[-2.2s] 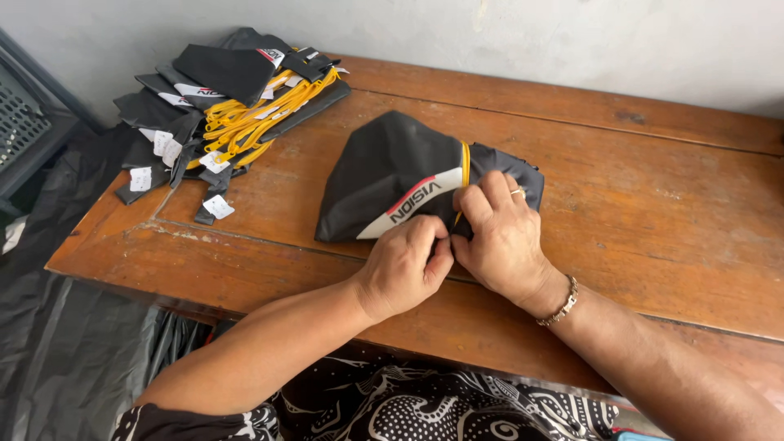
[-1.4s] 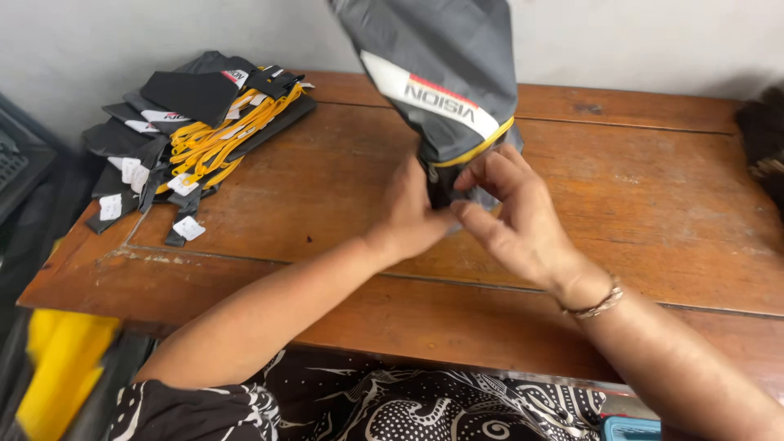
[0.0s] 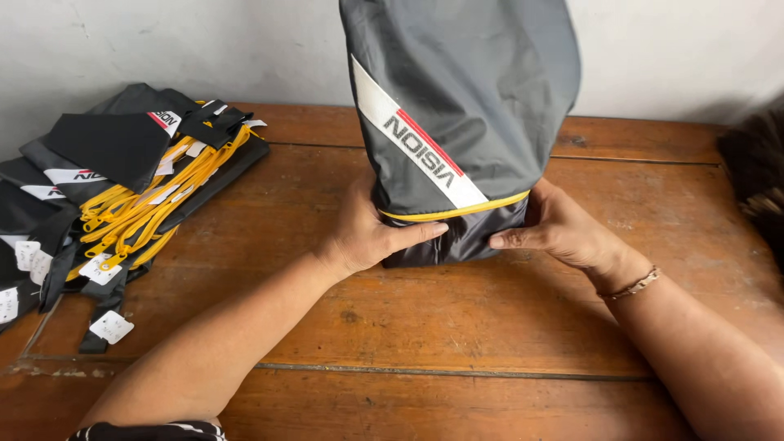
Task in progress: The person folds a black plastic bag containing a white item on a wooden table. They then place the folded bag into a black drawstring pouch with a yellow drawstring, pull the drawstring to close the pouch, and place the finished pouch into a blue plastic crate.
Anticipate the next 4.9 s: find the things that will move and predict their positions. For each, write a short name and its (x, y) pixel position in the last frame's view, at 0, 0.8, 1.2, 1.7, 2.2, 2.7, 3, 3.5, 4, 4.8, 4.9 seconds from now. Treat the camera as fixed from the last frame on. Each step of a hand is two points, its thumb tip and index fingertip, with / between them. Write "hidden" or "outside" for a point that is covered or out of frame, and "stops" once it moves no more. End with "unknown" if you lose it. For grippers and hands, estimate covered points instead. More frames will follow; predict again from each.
black VISION pouch with yellow zipper: (459, 104) (501, 106) (510, 123) (484, 111) (450, 128) (450, 103) (477, 113) (477, 119) (509, 154) (472, 103) (476, 102)
folded dark gray plastic bag: (451, 239) (475, 240) (461, 275) (460, 259) (459, 235) (456, 244) (464, 252) (477, 258) (477, 273) (469, 228) (469, 230)
left hand: (437, 229)/(422, 177) (456, 236)/(426, 200) (463, 268)/(436, 231) (443, 230)/(430, 212) (407, 203)/(389, 209) (441, 227)/(428, 184) (441, 228)/(430, 215) (449, 246)/(435, 223) (462, 295)/(437, 216) (429, 235)/(409, 155) (426, 226)/(383, 115)
right hand: (488, 245)/(485, 179) (512, 221)/(503, 174) (520, 227)/(509, 180) (500, 236)/(488, 201) (486, 216)/(491, 196) (490, 221)/(491, 177) (508, 217)/(505, 179) (533, 218)/(516, 153) (529, 240)/(510, 202) (496, 217)/(510, 164) (501, 224)/(513, 165)

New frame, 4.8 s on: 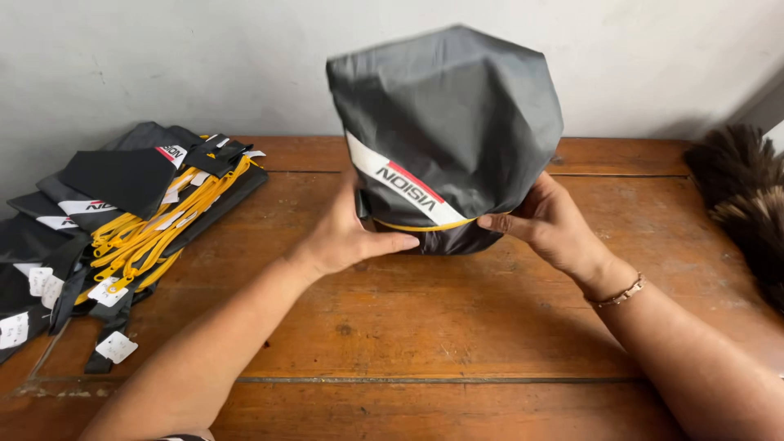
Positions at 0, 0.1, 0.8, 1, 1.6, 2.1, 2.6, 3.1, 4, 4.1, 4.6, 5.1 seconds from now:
black VISION pouch with yellow zipper: (447, 129) (449, 127) (454, 200) (464, 203) (475, 209) (441, 139) (450, 115) (421, 138) (430, 121) (436, 114) (433, 129) (419, 116)
folded dark gray plastic bag: (451, 240) (450, 242) hidden hidden hidden (430, 258) (442, 238) (436, 245) (462, 256) (463, 245) (453, 249) (451, 244)
left hand: (415, 248)/(393, 176) (409, 238)/(367, 141) (442, 244)/(424, 214) (442, 244)/(424, 223) (453, 254)/(434, 227) (422, 202)/(386, 154) (405, 236)/(390, 165) (417, 221)/(398, 187) (423, 225)/(414, 198) (419, 218)/(405, 198) (397, 208)/(382, 207) (438, 224)/(408, 186)
right hand: (476, 229)/(485, 182) (481, 236)/(488, 182) (590, 197)/(603, 197) (667, 210)/(664, 170) (613, 249)/(662, 112) (494, 238)/(476, 197) (500, 187)/(489, 180) (466, 221)/(477, 214) (494, 196)/(502, 193) (501, 191)/(508, 191) (504, 194)/(514, 197) (502, 195)/(521, 185)

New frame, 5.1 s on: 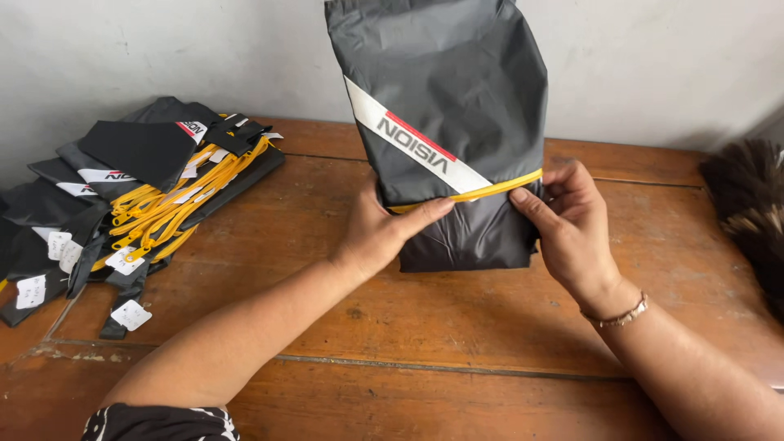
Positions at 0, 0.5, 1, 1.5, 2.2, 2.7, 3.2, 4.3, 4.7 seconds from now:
black VISION pouch with yellow zipper: (443, 104) (456, 126) (488, 161) (481, 157) (459, 137) (425, 171) (421, 168) (437, 152) (438, 154)
folded dark gray plastic bag: (466, 234) (457, 250) (471, 266) (477, 261) (467, 259) (462, 261) (459, 260) (449, 225) (444, 228)
left hand: (456, 211)/(429, 173) (439, 237)/(444, 211) (443, 267)/(448, 239) (458, 245)/(445, 193) (446, 226)/(403, 194) (444, 233)/(383, 178) (453, 248)/(446, 209) (441, 267)/(395, 186) (430, 265)/(400, 189)
right hand: (519, 189)/(538, 180) (501, 226)/(523, 171) (521, 249)/(502, 210) (534, 223)/(521, 191) (491, 220)/(488, 199) (479, 229)/(497, 200) (460, 268)/(465, 200) (479, 272)/(491, 191) (483, 276)/(489, 203)

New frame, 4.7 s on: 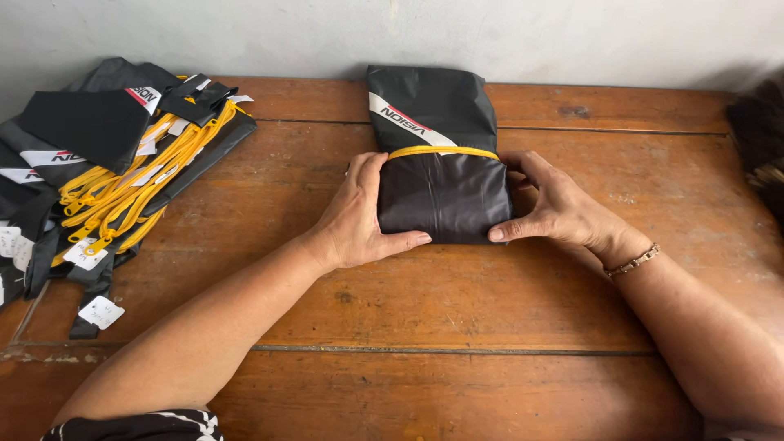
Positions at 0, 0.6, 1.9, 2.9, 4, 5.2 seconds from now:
black VISION pouch with yellow zipper: (431, 110) (435, 114) (418, 117) (515, 148) (420, 107) (418, 100)
folded dark gray plastic bag: (441, 197) (442, 202) (386, 208) (448, 235) (432, 199) (441, 207)
left hand: (426, 240)/(389, 154) (434, 239)/(406, 151) (467, 252)/(448, 191) (436, 237)/(420, 207) (382, 165)/(368, 160) (434, 199)/(371, 170)
right hand: (485, 249)/(491, 165) (499, 223)/(490, 174) (466, 217)/(468, 215) (459, 263)/(454, 218) (491, 181)/(483, 162) (471, 205)/(489, 168)

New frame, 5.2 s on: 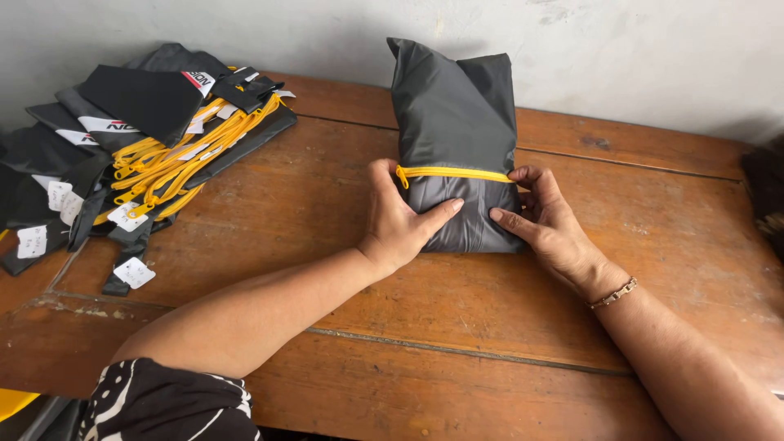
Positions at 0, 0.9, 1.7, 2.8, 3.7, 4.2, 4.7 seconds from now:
black VISION pouch with yellow zipper: (453, 113) (531, 81) (523, 128) (446, 113) (446, 116) (457, 125) (496, 147)
folded dark gray plastic bag: (463, 214) (481, 221) (493, 218) (470, 209) (485, 227) (489, 246) (476, 259)
left hand: (459, 204)/(402, 172) (436, 187)/(412, 156) (462, 214)/(439, 136) (453, 174)/(421, 160) (471, 203)/(458, 194) (476, 209)/(448, 210) (463, 237)/(446, 199)
right hand: (491, 216)/(511, 184) (547, 187)/(529, 158) (507, 211)/(501, 184) (500, 201)/(514, 176) (485, 253)/(497, 179) (520, 218)/(499, 202) (470, 228)/(484, 224)

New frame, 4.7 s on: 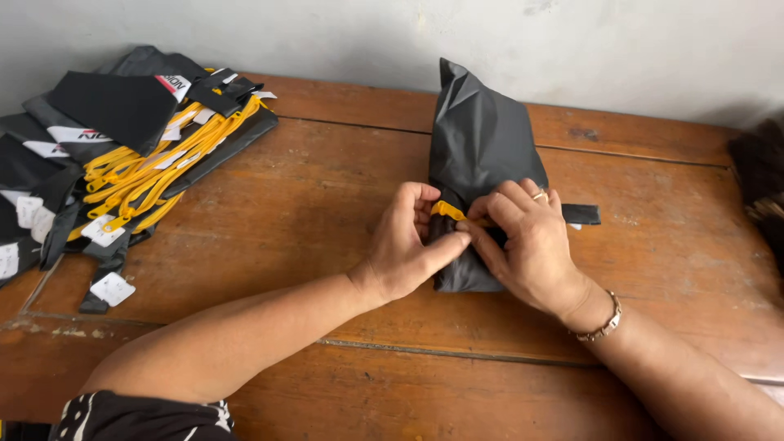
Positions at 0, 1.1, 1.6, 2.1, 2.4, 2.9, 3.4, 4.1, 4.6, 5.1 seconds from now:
black VISION pouch with yellow zipper: (484, 145) (451, 140) (473, 116) (567, 149) (542, 177) (537, 202) (510, 174) (501, 172) (471, 157) (467, 146)
folded dark gray plastic bag: (468, 260) (432, 230) (422, 221) (511, 264) (508, 280) (512, 310) (507, 309) (460, 268) (454, 246) (460, 236)
left hand: (453, 237)/(435, 198) (471, 281)/(492, 233) (462, 247)/(474, 222) (508, 299)/(516, 243) (509, 331)/(554, 281) (507, 353)/(536, 305) (506, 339)/(501, 285) (438, 218)/(401, 217) (437, 216)/(407, 196) (420, 207)/(417, 195)
right hand: (461, 228)/(474, 223) (495, 209)/(511, 232) (499, 227)/(484, 235) (569, 211)/(565, 237) (574, 225)/(561, 226) (592, 278)/(572, 283) (569, 282)/(563, 295) (484, 274)/(516, 237) (442, 281)/(478, 199) (461, 276)/(474, 187)

